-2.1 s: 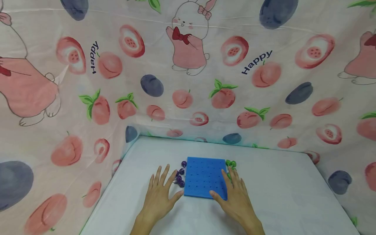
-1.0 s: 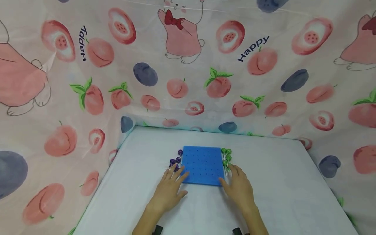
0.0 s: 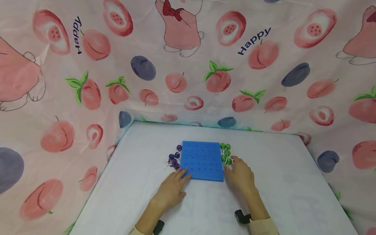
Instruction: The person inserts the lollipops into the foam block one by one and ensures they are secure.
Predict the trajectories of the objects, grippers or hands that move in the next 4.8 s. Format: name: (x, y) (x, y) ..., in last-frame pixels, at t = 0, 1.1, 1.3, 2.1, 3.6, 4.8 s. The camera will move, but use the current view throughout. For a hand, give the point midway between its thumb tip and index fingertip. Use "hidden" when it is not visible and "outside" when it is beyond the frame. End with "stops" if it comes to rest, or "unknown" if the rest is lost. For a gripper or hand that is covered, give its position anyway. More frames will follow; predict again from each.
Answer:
green lollipop: (229, 161) (230, 159) (231, 159) (231, 160) (223, 151) (215, 152)
right hand: (230, 162) (230, 159) (230, 159) (231, 160) (223, 151) (215, 152)

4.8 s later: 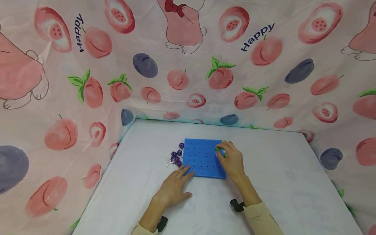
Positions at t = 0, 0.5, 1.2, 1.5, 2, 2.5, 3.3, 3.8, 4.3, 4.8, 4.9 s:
right hand: (218, 149) (217, 150) (217, 151) (216, 151) (216, 152) (216, 152) (222, 150) (225, 153) (226, 156) stops

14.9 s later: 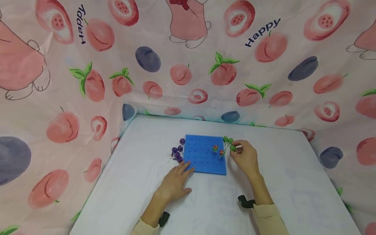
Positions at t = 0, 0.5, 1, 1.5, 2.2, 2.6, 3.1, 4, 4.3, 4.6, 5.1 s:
green lollipop: (233, 148) (232, 148) (229, 149) (227, 149) (224, 148) (221, 148) (219, 149) (216, 150) stops
right hand: (232, 148) (232, 148) (229, 148) (227, 149) (223, 149) (221, 149) (219, 149) (216, 151) stops

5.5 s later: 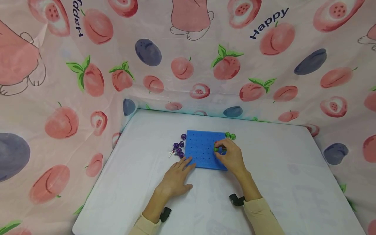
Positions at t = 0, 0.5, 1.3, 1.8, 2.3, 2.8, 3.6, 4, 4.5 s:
right hand: (216, 150) (217, 150) (220, 145) (228, 139) (235, 140) (238, 138) (236, 136) stops

